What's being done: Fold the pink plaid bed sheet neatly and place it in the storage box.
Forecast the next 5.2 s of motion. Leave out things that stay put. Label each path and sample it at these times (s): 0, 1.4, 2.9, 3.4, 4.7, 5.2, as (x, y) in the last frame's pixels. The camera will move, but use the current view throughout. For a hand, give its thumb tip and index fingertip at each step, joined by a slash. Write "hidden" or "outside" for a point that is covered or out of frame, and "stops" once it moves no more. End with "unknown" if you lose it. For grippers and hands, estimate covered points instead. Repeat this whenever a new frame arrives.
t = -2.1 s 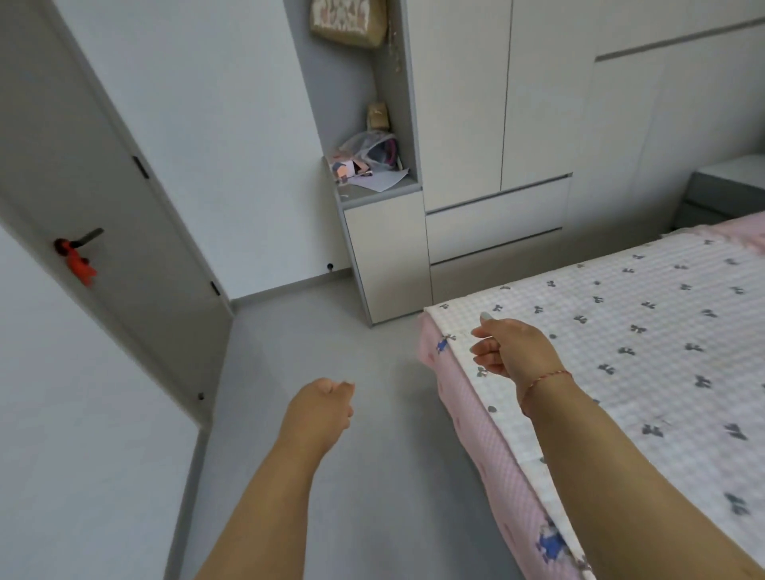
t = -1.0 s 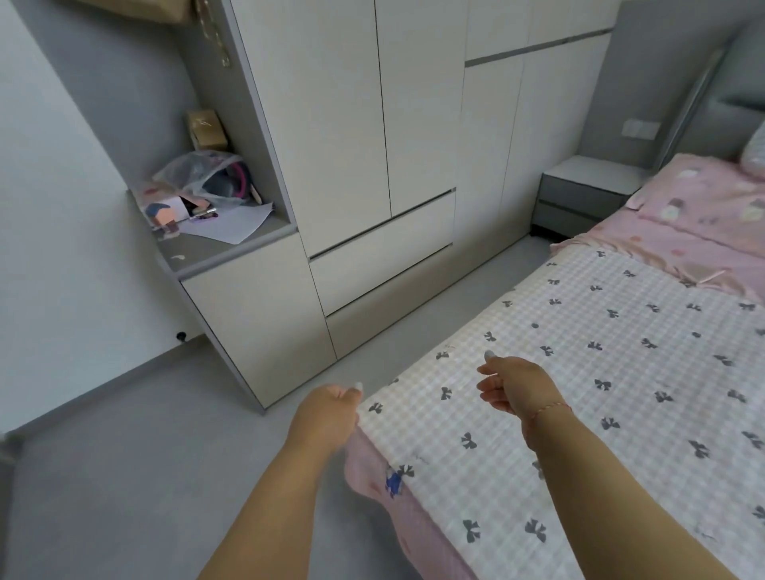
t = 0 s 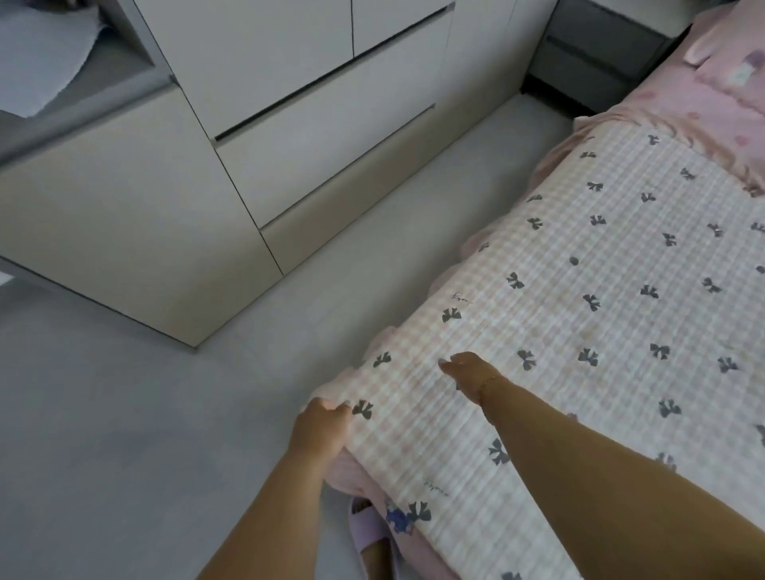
pink plaid bed sheet with bows and ruffles: (598, 323) (568, 307) (659, 355) outside outside outside
left hand: (353, 398)/(344, 423) (337, 260)/(339, 261) outside outside outside unknown
right hand: (439, 358)/(449, 365) (432, 313)/(438, 330) outside/(746, 340) outside outside outside

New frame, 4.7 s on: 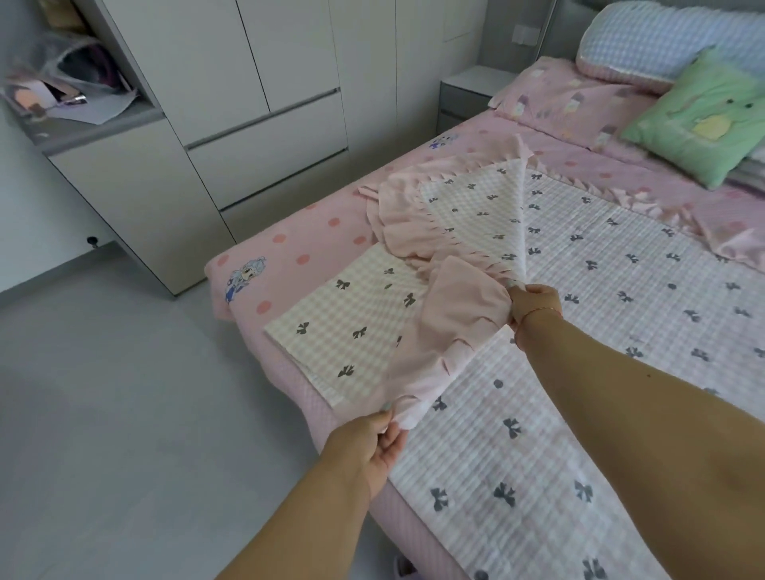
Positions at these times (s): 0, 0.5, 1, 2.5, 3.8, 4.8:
pink plaid bed sheet with bows and ruffles: (532, 335) (575, 378) (598, 395) (700, 498) (673, 493) (667, 460)
left hand: (399, 417)/(398, 418) (504, 560)/(510, 577) outside outside outside unknown
right hand: (505, 279)/(515, 286) (627, 370)/(633, 372) outside outside outside outside

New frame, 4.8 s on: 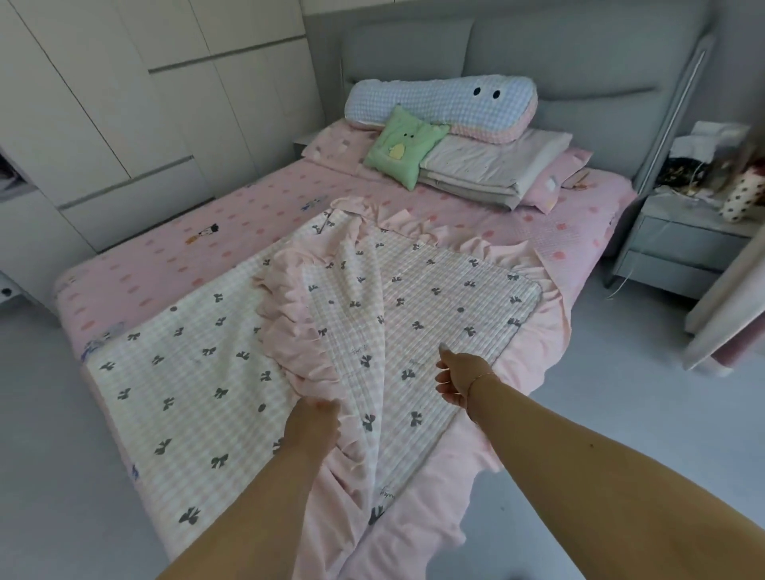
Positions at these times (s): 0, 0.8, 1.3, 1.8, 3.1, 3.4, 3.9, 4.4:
pink plaid bed sheet with bows and ruffles: (335, 359) (335, 359) (335, 359) (335, 359) (337, 329) (342, 332) (343, 339) (353, 326)
left hand: (338, 407)/(341, 421) (383, 330)/(389, 328) (351, 315)/(356, 310) (352, 308)/(345, 317) (390, 279)/(379, 286) (459, 299)/(449, 308) (415, 297)/(405, 321) (437, 269)/(432, 283)
right hand: (440, 343)/(437, 368) (453, 269)/(455, 286) (412, 259)/(416, 271) (400, 264)/(407, 272) (402, 262)/(407, 269) (424, 254)/(429, 261) (440, 262)/(445, 271) (452, 249)/(456, 257)

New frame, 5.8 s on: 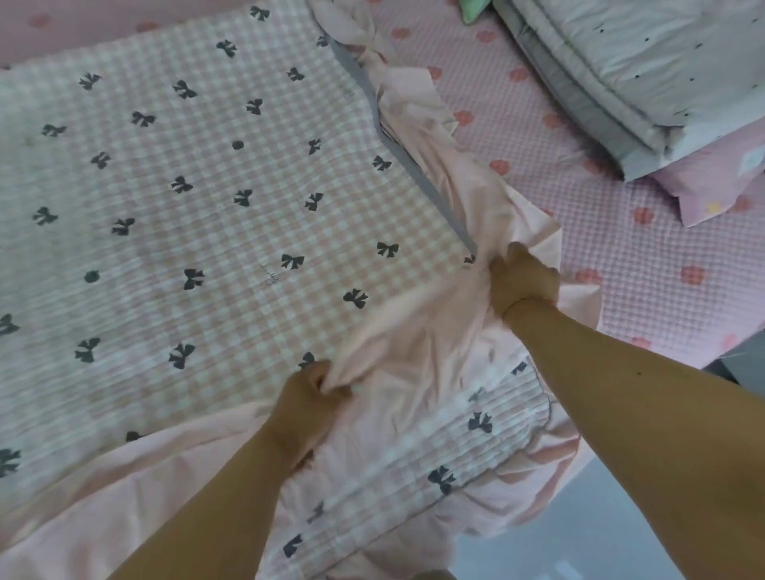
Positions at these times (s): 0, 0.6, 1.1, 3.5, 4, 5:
pink plaid bed sheet with bows and ruffles: (257, 275) (244, 288) (244, 313) (118, 389) (87, 399) (29, 433)
left hand: (355, 385)/(349, 388) (375, 500)/(353, 457) (393, 544)/(394, 526) outside outside outside
right hand: (492, 254)/(504, 260) (432, 354)/(439, 353) (473, 405)/(483, 383) (174, 545)/(183, 522) (121, 568)/(151, 528) outside

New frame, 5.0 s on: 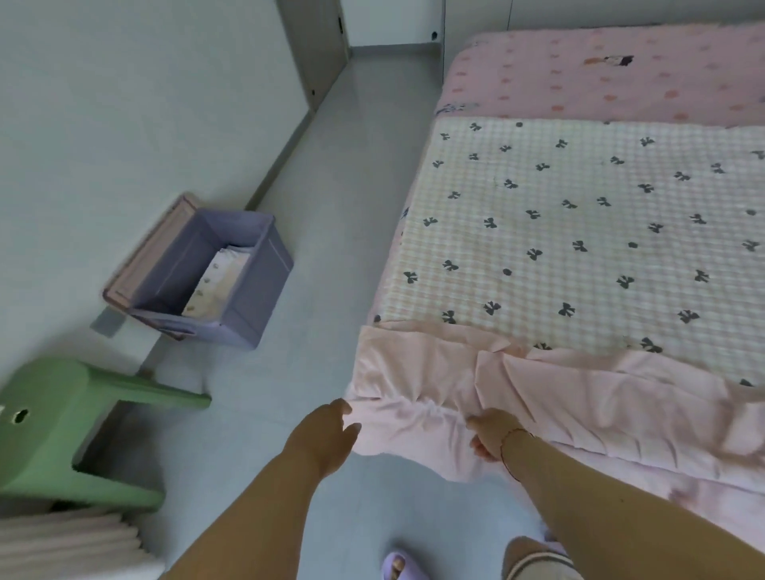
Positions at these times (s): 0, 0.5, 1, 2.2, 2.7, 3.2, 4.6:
pink plaid bed sheet with bows and ruffles: (574, 287) (574, 287) (566, 281) (551, 262) (563, 242) (551, 187) (564, 127)
left hand: (356, 420)/(347, 407) (361, 380)/(364, 363) (378, 378)/(397, 366) (401, 345)/(399, 346) (411, 287)/(405, 272) (419, 188)/(412, 191) (455, 112)/(454, 114)
right hand: (466, 416)/(472, 437) (441, 389)/(437, 405) (427, 390)/(428, 407) (454, 358)/(439, 366) (521, 323)/(525, 342) (526, 198)/(525, 201) (527, 113)/(536, 120)

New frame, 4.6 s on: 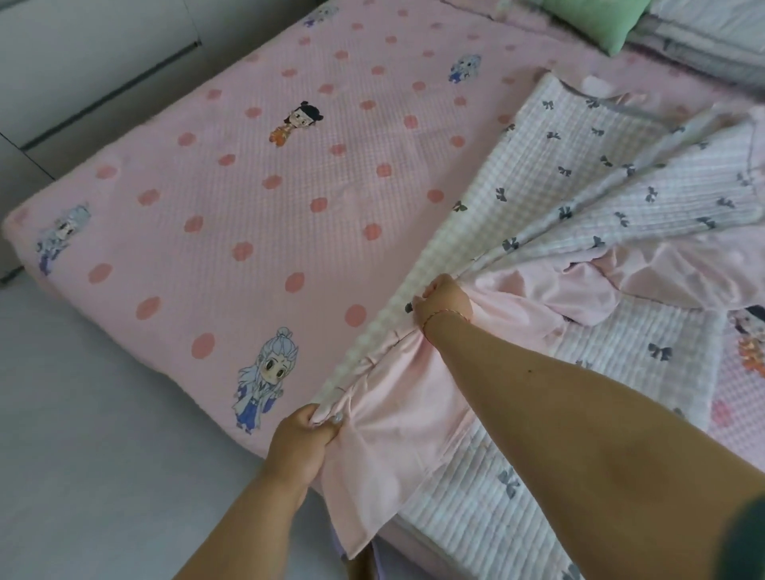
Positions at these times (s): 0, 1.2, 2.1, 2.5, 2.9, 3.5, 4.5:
pink plaid bed sheet with bows and ruffles: (550, 287) (587, 256) (582, 220) (582, 211) (581, 208) (568, 209) (579, 197)
left hand: (340, 419)/(343, 424) (484, 246)/(487, 249) (532, 219)/(536, 235) (543, 206)/(555, 223) (527, 178)/(535, 198) (504, 182)/(491, 187) (477, 195)/(462, 190)
right hand: (426, 295)/(438, 290) (580, 289)/(583, 304) (590, 231)/(588, 239) (605, 207)/(603, 218) (607, 208)/(616, 219) (585, 189)/(622, 195) (552, 175)/(546, 178)

